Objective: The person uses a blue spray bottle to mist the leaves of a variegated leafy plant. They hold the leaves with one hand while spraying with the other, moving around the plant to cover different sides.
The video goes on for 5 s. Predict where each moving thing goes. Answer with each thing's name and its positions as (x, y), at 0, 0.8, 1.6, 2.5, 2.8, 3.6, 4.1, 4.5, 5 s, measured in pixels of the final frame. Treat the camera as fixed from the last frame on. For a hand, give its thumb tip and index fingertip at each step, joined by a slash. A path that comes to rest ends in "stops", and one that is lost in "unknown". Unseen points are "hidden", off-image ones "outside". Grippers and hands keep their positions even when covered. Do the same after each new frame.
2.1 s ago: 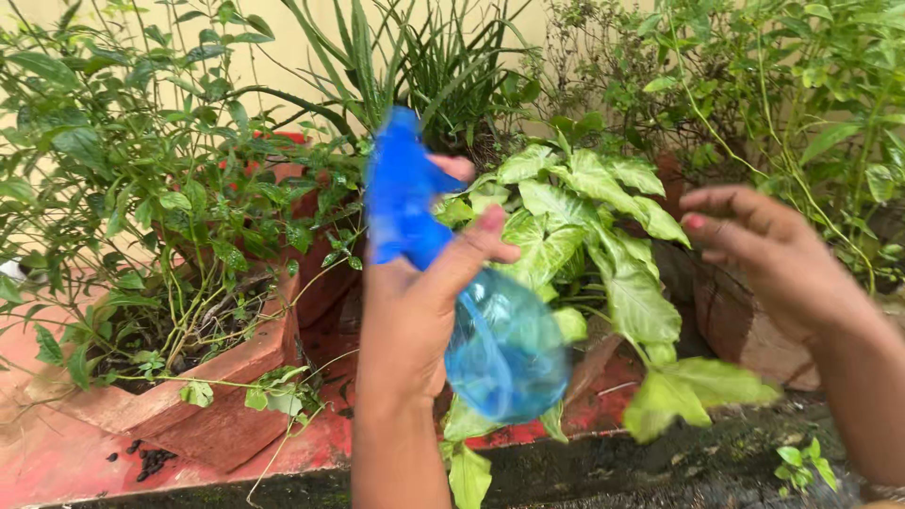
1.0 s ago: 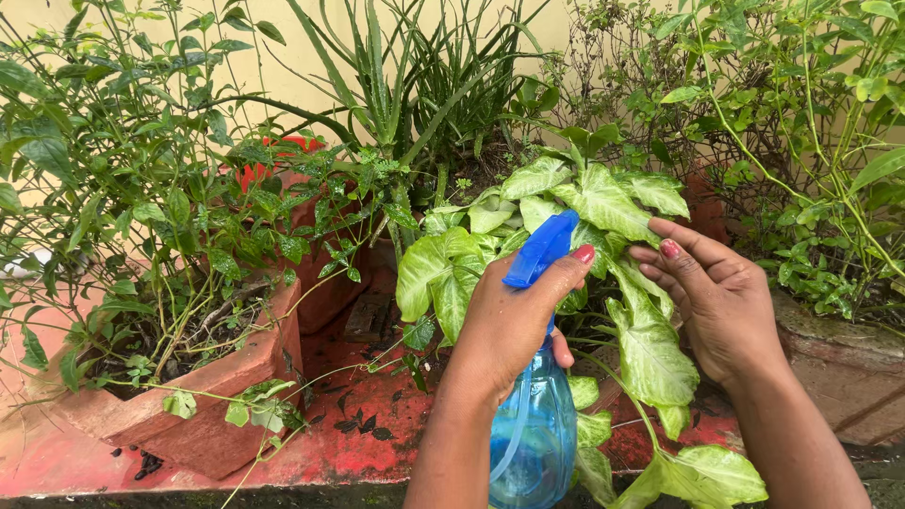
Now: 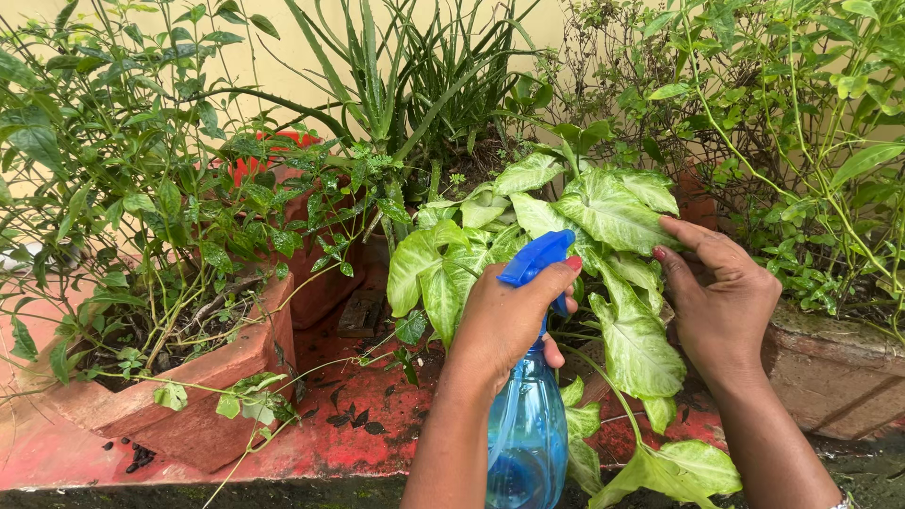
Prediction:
left hand: (573, 261)/(574, 287) (589, 272)/(587, 294) (591, 278)/(589, 298) (563, 260)/(562, 289) (561, 258)/(560, 292) (575, 255)/(570, 287) (585, 269)/(569, 309) (582, 271)/(564, 311) (586, 279)/(578, 303)

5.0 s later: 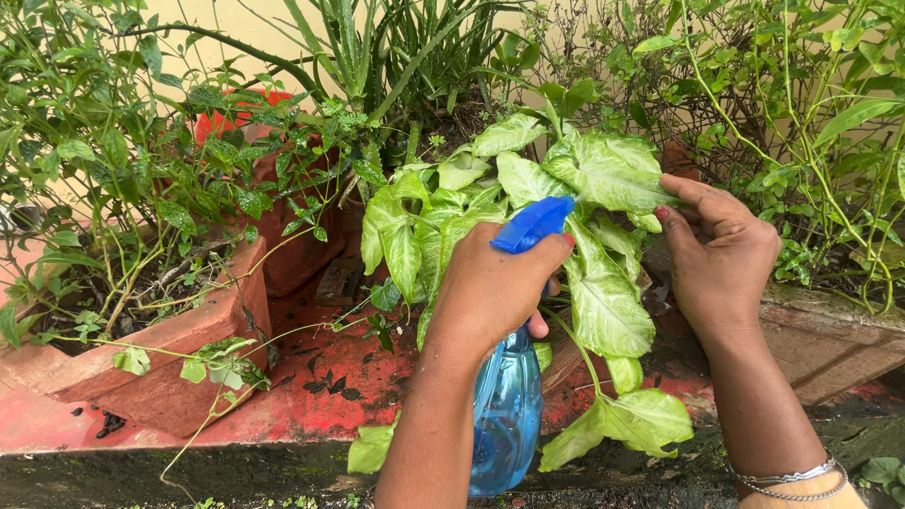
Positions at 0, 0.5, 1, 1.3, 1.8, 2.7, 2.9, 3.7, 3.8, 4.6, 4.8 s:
blue spray bottle: (509, 359) (511, 362) (510, 359) (508, 359) (507, 356) (588, 353) (593, 349) outside (860, 351) (786, 396) (798, 399)
left hand: (569, 238)/(560, 264) (572, 243)/(562, 264) (568, 243)/(550, 275) (560, 240)/(546, 279) (558, 237)/(538, 273) (669, 259)/(571, 235) (694, 278)/(583, 225) (579, 276)/(547, 260) (591, 275)/(546, 250) (545, 236)/(536, 226) (558, 249)/(537, 206)
right hand: (662, 210)/(669, 178) (666, 211)/(671, 177) (665, 213)/(669, 180) (666, 214)/(669, 180) (667, 213)/(671, 182) (571, 348)/(565, 232) (575, 334)/(579, 238) (904, 259)/(896, 177) (834, 289)/(800, 221) (691, 332)/(681, 313) (699, 337)/(699, 330)

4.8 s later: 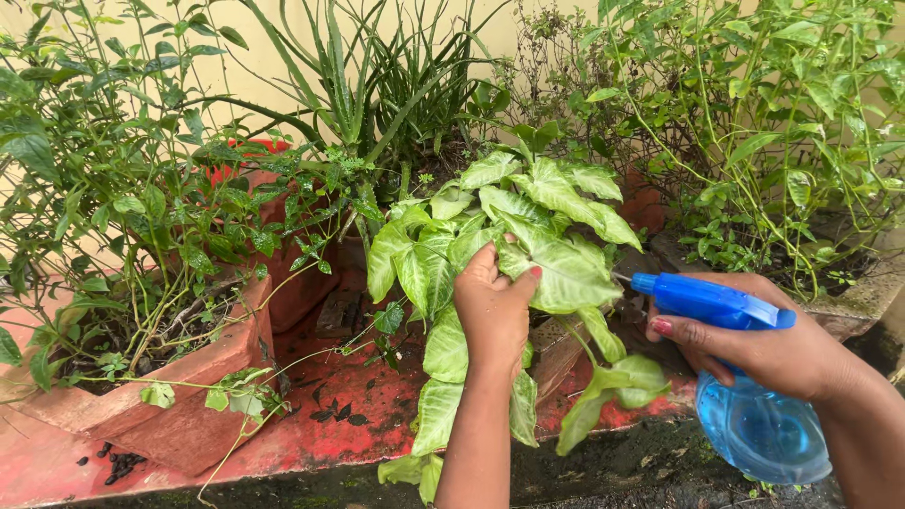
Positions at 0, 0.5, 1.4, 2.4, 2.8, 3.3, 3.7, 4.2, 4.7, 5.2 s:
blue spray bottle: (747, 379) (766, 389) (748, 374) (744, 386) (752, 392) (737, 388) (747, 382) (746, 377) (738, 371) (748, 373)
left hand: (538, 269)/(517, 234) (546, 283)/(517, 233) (546, 282)/(525, 222) (558, 289)/(519, 226) (557, 294)/(514, 219) (560, 298)/(515, 221) (559, 298)/(517, 222) (560, 301)/(518, 223) stops
right hand: (662, 335)/(663, 329) (667, 346)/(667, 332) (661, 305)/(669, 321) (661, 328)/(653, 322) (659, 344)/(663, 331) (646, 342)/(647, 328) (663, 337)/(657, 317) (662, 324)/(662, 312) (664, 317)/(657, 309) (670, 320)/(667, 315)

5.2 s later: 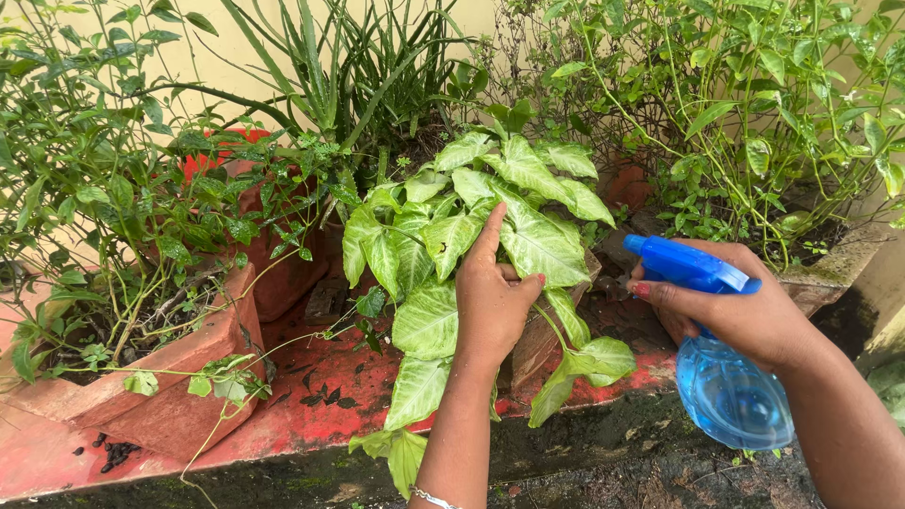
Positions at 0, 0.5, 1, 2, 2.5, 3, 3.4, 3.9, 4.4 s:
blue spray bottle: (718, 345) (720, 345) (722, 350) (720, 354) (719, 355) (725, 355) (727, 356) (728, 357) (738, 359)
left hand: (543, 281)/(500, 202) (542, 280)/(499, 202) (541, 281)/(499, 204) (520, 268)/(504, 220) (525, 263)/(511, 231) (526, 269)/(505, 221) (527, 269)/(503, 215) stops
right hand: (643, 295)/(642, 290) (644, 294)/(641, 286) (634, 302)/(647, 296) (632, 320)/(623, 298) (637, 321)/(627, 300) (646, 316)/(634, 297) (648, 319)/(639, 298) (645, 318)/(640, 299) (655, 317)/(647, 302)

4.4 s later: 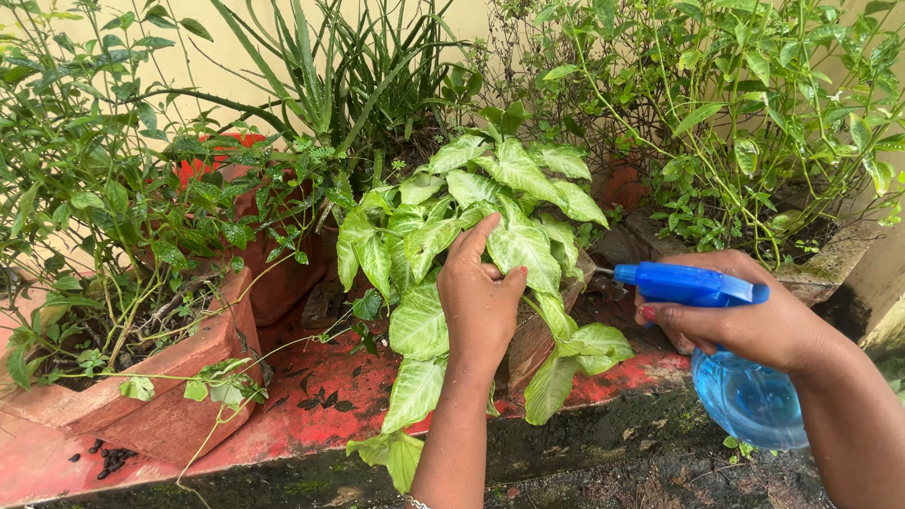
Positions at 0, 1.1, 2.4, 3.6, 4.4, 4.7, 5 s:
blue spray bottle: (733, 358) (745, 338) (736, 353) (726, 357) (722, 351) (726, 353) (731, 355)
left hand: (524, 273)/(497, 214) (529, 272)/(498, 219) (519, 265)/(494, 218) (519, 255)/(500, 230) (518, 253)/(501, 230) (517, 258)/(501, 233) (521, 267)/(497, 230)
right hand: (650, 317)/(642, 302) (673, 293)/(661, 270) (650, 313)/(647, 301) (646, 322)/(639, 303) (644, 311)/(636, 300) (637, 312)/(644, 301) (643, 314)/(642, 304)

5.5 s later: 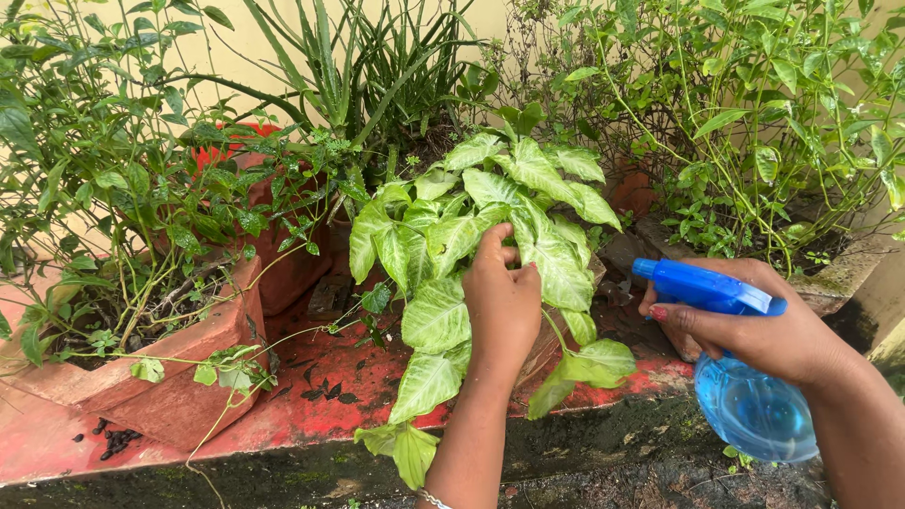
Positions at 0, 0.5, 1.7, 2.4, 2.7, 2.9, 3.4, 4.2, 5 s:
left hand: (533, 265)/(510, 224) (517, 266)/(522, 217) (547, 278)/(510, 204) (551, 277)/(507, 203) (548, 278)/(503, 201) (549, 280)/(503, 201) (548, 282)/(502, 201) (556, 286)/(503, 200) (553, 295)/(502, 198)

